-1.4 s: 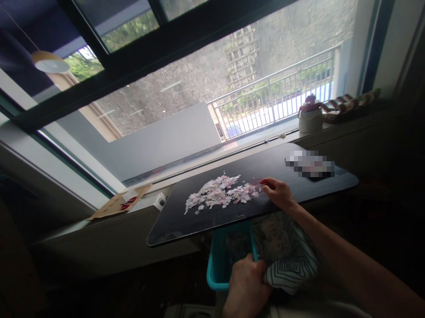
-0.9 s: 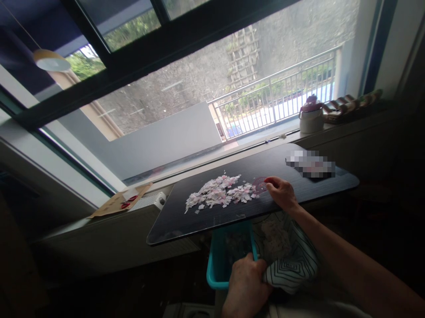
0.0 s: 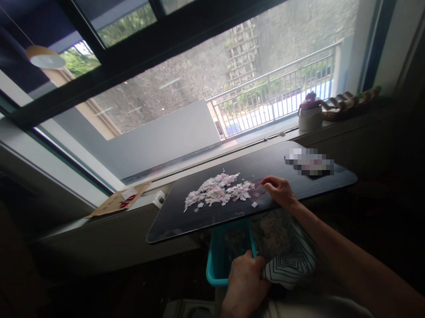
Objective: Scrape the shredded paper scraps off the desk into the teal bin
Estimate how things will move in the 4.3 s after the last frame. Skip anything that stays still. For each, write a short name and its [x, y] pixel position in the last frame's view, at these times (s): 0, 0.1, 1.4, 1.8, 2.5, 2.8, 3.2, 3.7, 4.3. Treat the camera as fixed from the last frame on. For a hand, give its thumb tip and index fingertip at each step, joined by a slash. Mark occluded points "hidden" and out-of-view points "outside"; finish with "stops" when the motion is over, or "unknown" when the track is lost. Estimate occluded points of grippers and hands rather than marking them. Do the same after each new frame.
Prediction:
right hand: [266, 184]/[261, 185] [266, 185]/[261, 185] [261, 184]/[257, 182] [263, 183]/[258, 183] [266, 183]/[262, 183] [267, 183]/[263, 185] [266, 182]/[262, 183] [263, 185]/[258, 186] [258, 190]/[254, 189]

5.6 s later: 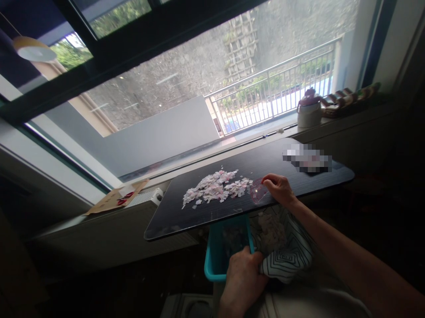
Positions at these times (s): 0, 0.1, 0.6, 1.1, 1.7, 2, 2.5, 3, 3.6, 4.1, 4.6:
teal plastic bin: [228, 247] [229, 247] [228, 248] [238, 242] [241, 240] [242, 240] [241, 240] [242, 240] [241, 239] [241, 240] [232, 243]
translucent red protractor: [258, 191] [259, 193] [259, 180] [262, 186] [260, 193] [259, 190] [257, 184] [254, 197] [252, 193] [252, 201] [255, 183]
striped plastic bag of scraps: [282, 245] [282, 245] [281, 245] [296, 246] [301, 246] [301, 245] [301, 245] [301, 245] [299, 244] [299, 244] [288, 242]
left hand: [262, 273]/[261, 269] [262, 273]/[261, 269] [263, 273]/[261, 269] [277, 268]/[270, 268] [276, 267]/[271, 266] [280, 266]/[273, 265] [278, 267]/[272, 266] [280, 266]/[273, 265] [279, 266]/[272, 263] [277, 267]/[271, 263] [268, 263]/[262, 264]
right hand: [265, 182]/[262, 186] [265, 182]/[261, 186] [267, 178]/[263, 178] [271, 188]/[268, 187] [268, 191]/[266, 191] [268, 190]/[265, 190] [265, 184]/[262, 183] [262, 193]/[259, 194] [259, 193]/[257, 195] [260, 195]/[258, 197] [262, 184]/[259, 184]

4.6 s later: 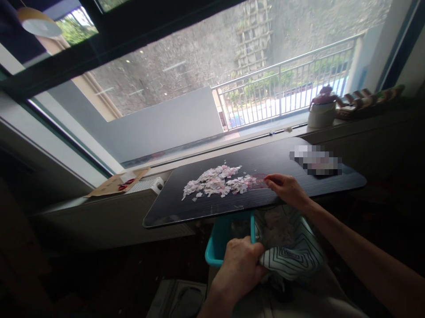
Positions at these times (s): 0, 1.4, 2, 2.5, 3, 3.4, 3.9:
translucent red protractor: [258, 181] [263, 186] [267, 191] [254, 187] [251, 187] stops
left hand: [265, 263]/[259, 262] [260, 270]/[256, 270] stops
right hand: [266, 183]/[262, 183] [271, 183]/[268, 184] [276, 190]/[273, 190] [262, 187]/[259, 187] [260, 187]/[256, 186] [261, 187]/[258, 187] [258, 189]/[254, 189]

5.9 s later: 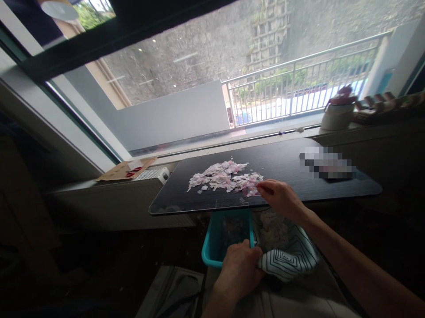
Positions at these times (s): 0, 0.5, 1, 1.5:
translucent red protractor: [251, 189] [247, 196] [258, 183] [254, 187]
right hand: [258, 189]/[256, 192] [256, 194]/[252, 195] [266, 184]/[263, 183] [262, 187]/[259, 186]

